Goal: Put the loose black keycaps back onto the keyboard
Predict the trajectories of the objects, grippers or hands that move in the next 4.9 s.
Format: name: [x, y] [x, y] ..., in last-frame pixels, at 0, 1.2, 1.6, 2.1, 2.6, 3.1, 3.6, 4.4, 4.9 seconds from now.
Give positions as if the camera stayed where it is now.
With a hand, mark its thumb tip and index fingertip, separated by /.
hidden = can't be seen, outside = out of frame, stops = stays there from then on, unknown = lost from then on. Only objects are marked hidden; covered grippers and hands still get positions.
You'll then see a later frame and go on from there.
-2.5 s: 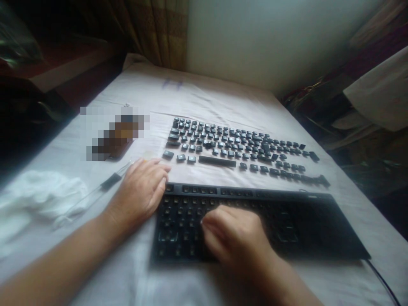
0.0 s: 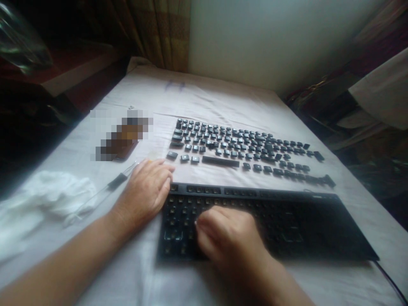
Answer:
small white cleaning wad: [196, 223] [190, 223] [185, 224] [185, 223] [186, 223] [181, 224] [181, 223] [181, 223] [184, 240]
right hand: [206, 221]/[204, 235] [202, 224]/[198, 236] [198, 221]/[194, 234] [196, 219]/[193, 234] [196, 220]/[193, 233] [191, 223]/[188, 234] [183, 220]/[181, 235] [192, 223]/[187, 234] [195, 239]/[192, 253]

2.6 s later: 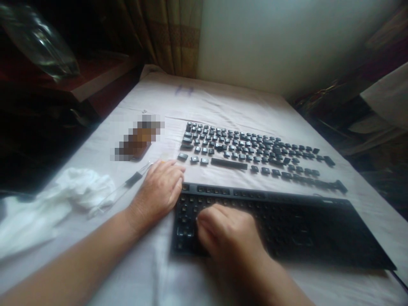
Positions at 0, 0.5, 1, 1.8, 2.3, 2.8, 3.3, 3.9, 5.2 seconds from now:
small white cleaning wad: [197, 220] [193, 220] [193, 220] [194, 220] [196, 235] [194, 231] [192, 227] [202, 233] [227, 223]
right hand: [207, 218]/[204, 230] [202, 219]/[199, 230] [195, 217]/[193, 231] [204, 220]/[199, 230] [207, 235]/[204, 248] [196, 227]/[193, 245] [205, 225]/[200, 236] [213, 234]/[209, 247] [234, 225]/[230, 232]

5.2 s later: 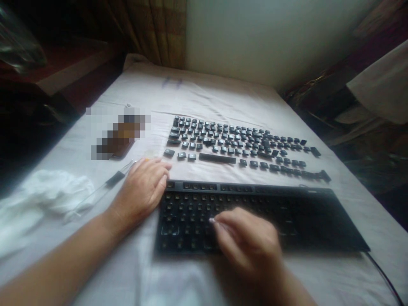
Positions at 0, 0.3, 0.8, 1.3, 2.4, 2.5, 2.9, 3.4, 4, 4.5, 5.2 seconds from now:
small white cleaning wad: [212, 220] [199, 231] hidden hidden [209, 231] [208, 229] [208, 231] [216, 227] [220, 232] [218, 229] [222, 230]
right hand: [219, 221]/[215, 229] [209, 230]/[208, 246] [210, 229]/[208, 245] [211, 229]/[207, 243] [217, 230]/[217, 247] [217, 229]/[215, 245] [217, 229]/[217, 246] [225, 227]/[220, 236] [228, 233]/[225, 244] [227, 228]/[222, 240] [234, 230]/[227, 239]

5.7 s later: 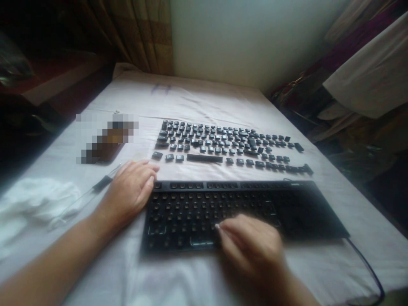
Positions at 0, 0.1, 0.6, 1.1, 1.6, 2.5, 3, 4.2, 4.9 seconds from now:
small white cleaning wad: [217, 226] [216, 226] [213, 225] [213, 226] [234, 215] [222, 224] [222, 222] [234, 219] [232, 217]
left hand: [153, 178]/[156, 181] [153, 178]/[156, 181] [153, 179]/[156, 181] [153, 179]/[155, 182] [153, 178]/[155, 180] [152, 179]/[155, 180] [151, 179]/[155, 176] [155, 166]/[155, 167] [155, 168]/[155, 168]
right hand: [226, 227]/[220, 233] [224, 227]/[219, 234] [221, 225]/[216, 235] [220, 227]/[216, 236] [242, 218]/[236, 222] [230, 224]/[226, 236] [232, 223]/[226, 235] [244, 218]/[241, 229] [243, 215]/[239, 228]

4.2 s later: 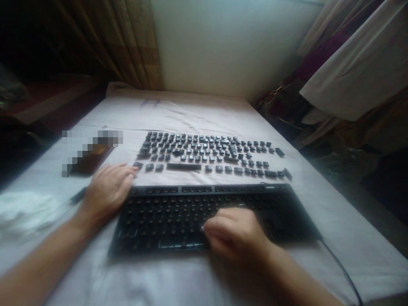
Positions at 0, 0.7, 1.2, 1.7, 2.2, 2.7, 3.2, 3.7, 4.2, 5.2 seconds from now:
small white cleaning wad: [203, 228] [201, 226] [223, 213] [212, 228] [211, 228] [223, 213] [221, 226] [219, 223] [219, 224] [228, 226]
right hand: [212, 226]/[210, 237] [211, 223]/[209, 236] [229, 213]/[226, 219] [220, 224]/[219, 235] [219, 225]/[218, 237] [229, 214]/[226, 220] [228, 222]/[226, 232] [228, 224]/[227, 235] [227, 222]/[225, 234] [237, 224]/[236, 235]

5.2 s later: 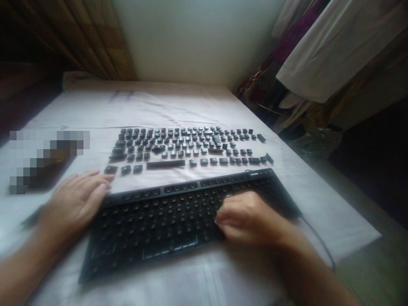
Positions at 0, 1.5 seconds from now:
small white cleaning wad: [216, 221] [234, 216]
right hand: [224, 217]/[224, 229] [241, 213]/[238, 221]

